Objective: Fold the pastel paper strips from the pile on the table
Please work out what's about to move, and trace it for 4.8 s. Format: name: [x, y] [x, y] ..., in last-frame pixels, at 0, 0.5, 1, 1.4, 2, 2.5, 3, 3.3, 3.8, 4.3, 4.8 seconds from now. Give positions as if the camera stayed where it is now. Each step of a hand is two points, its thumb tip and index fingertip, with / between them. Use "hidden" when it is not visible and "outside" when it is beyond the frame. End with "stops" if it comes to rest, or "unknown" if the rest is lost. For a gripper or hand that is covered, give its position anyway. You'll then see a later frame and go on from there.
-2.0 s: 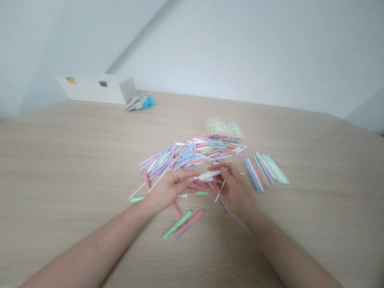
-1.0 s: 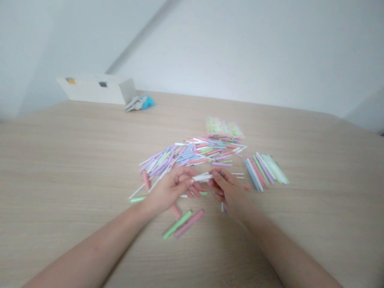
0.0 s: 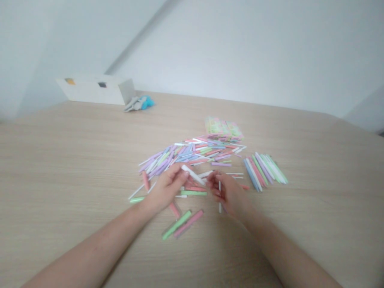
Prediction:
white pen barrel: [194, 175] [193, 190] [203, 196] [203, 193] [199, 189] hidden hidden hidden hidden hidden hidden
thin white pen refill: [220, 196] [221, 184] [220, 181] [213, 182] [207, 182] [200, 173] [196, 168] [198, 169] [202, 175] [202, 178] [201, 179]
white tapered pen tube: [205, 181] [205, 181] [205, 181] [205, 181] [205, 181] [205, 181] [205, 181] [205, 181] [228, 166] [224, 173] [231, 169]
left hand: [191, 173]/[192, 175] [198, 186]/[200, 191] [204, 199]/[207, 203] [203, 197]/[204, 204] [202, 194]/[211, 189] [198, 182]/[202, 184] [195, 176]/[198, 180] [197, 178]/[201, 181] [194, 181]/[200, 184] [194, 184]/[199, 189] [195, 185]/[201, 188]
right hand: [214, 175]/[211, 180] [230, 162]/[224, 167] [237, 160]/[230, 164] [223, 167]/[213, 172] [215, 171]/[204, 175] [223, 164]/[210, 165] [208, 181]/[206, 180] [208, 182]/[205, 180] [230, 169]/[227, 163] [224, 175]/[220, 171] [231, 170]/[228, 166]

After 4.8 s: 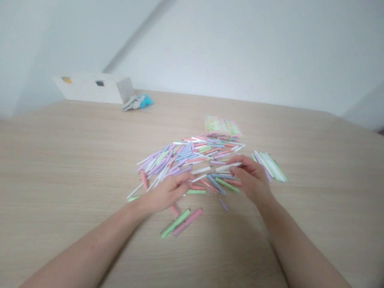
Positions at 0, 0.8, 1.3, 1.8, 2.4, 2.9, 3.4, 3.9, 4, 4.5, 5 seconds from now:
white tapered pen tube: [228, 167] [227, 169] [227, 169] [225, 171] [210, 180] [205, 181] stops
right hand: [229, 168]/[227, 165] [229, 170]/[226, 166] [229, 171]/[227, 167] [225, 173]/[223, 170] [213, 182]/[209, 179] [207, 183]/[204, 180] [206, 180]/[207, 188] [206, 182]/[207, 185] [208, 185]/[207, 178] [210, 181]/[212, 187] [208, 185]/[208, 182]

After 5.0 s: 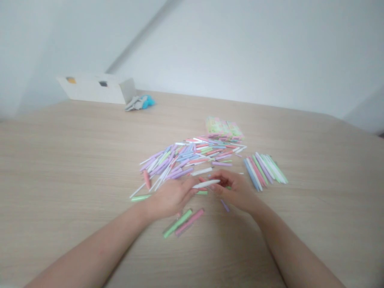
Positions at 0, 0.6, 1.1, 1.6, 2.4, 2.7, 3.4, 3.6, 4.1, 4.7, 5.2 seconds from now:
white pen barrel: [194, 187] [196, 187] [196, 186] [197, 186] [196, 183] [197, 184] [197, 182] stops
left hand: [197, 190]/[204, 182] [196, 192]/[202, 182] [196, 190]/[202, 182] [194, 190]/[201, 183] [192, 186]/[198, 182] [190, 187]/[198, 180] [190, 181]/[190, 188] [189, 181]/[191, 184] [190, 181]/[194, 179] [188, 180]/[189, 182] [188, 180]/[190, 178]
right hand: [210, 186]/[210, 182] [211, 183]/[211, 187] [210, 184]/[208, 185] [209, 184]/[207, 187] [212, 184]/[207, 181] [211, 184]/[210, 190] [212, 182]/[212, 189] [212, 181]/[217, 192] [211, 183]/[208, 184] [211, 182]/[214, 192] [211, 181]/[217, 192]

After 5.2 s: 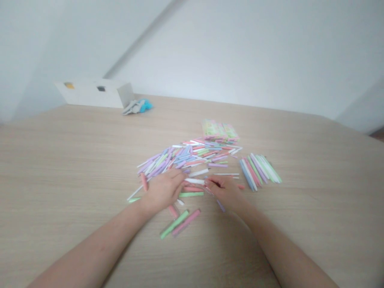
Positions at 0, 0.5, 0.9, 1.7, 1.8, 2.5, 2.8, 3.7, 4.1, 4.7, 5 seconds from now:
white pen barrel: [190, 180] [200, 161] [235, 159] [234, 164] stops
white tapered pen tube: [201, 182] [213, 166] [240, 168] hidden hidden [239, 178] stops
pink pen barrel: [240, 186] [240, 186] [240, 186] [240, 186] [240, 186] [223, 182] [221, 180] [196, 185] [182, 171] [170, 174] [168, 172]
left hand: [185, 182]/[186, 180] [180, 173]/[183, 161] [175, 171]/[181, 163] [172, 173]/[180, 169] [173, 173]/[180, 169] [168, 173]/[176, 160] [172, 175]/[180, 168] [190, 185]/[197, 182] [176, 165]/[178, 168] [171, 160]/[172, 166] [167, 158]/[170, 165]
right hand: [207, 182]/[213, 193] [222, 170]/[219, 174] [243, 171]/[243, 174] [234, 179]/[236, 180] [227, 182]/[232, 184] [214, 180]/[219, 185] [213, 179]/[217, 183] [198, 187]/[193, 184] [201, 182]/[195, 183] [191, 182]/[195, 186] [197, 177]/[198, 180]

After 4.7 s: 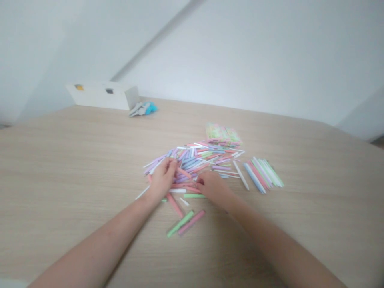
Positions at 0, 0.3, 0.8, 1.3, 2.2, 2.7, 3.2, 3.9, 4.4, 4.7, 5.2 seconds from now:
pink pen barrel: [183, 173] [181, 171] [180, 171] [180, 171] [180, 171] [181, 172] [185, 178] [197, 196] [198, 196] [199, 194] [198, 200]
left hand: [177, 160]/[178, 167] [173, 159]/[175, 166] [172, 159]/[174, 166] [172, 159]/[174, 166] [173, 159]/[175, 166] [174, 159]/[176, 167] [182, 163]/[180, 171] [200, 181]/[199, 180] [199, 183]/[199, 182] [198, 182]/[198, 182] [198, 181]/[195, 185]
right hand: [195, 183]/[199, 187] [201, 178]/[203, 181] [206, 178]/[200, 178] [196, 182]/[193, 181] [201, 170]/[200, 170] [206, 173]/[204, 174] [201, 170]/[202, 179] [198, 183]/[197, 182] [199, 183]/[198, 185] [198, 185]/[200, 185] [205, 179]/[200, 177]

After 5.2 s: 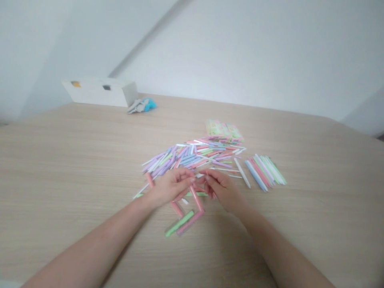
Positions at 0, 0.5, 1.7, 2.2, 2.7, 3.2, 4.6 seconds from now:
pink pen barrel: [197, 199] [197, 200] [196, 196] [196, 196] [198, 184] [196, 170] [198, 172]
left hand: [198, 179]/[194, 183] [199, 185]/[202, 182] [198, 185]/[203, 183] [199, 185]/[200, 185] [195, 177]/[195, 175] [187, 167]/[187, 166] [196, 177]/[197, 170]
right hand: [205, 177]/[200, 175] [205, 179]/[199, 179] [206, 179]/[199, 180] [203, 180]/[197, 181] [206, 175]/[205, 178] [215, 168]/[213, 170] [212, 170]/[205, 169]

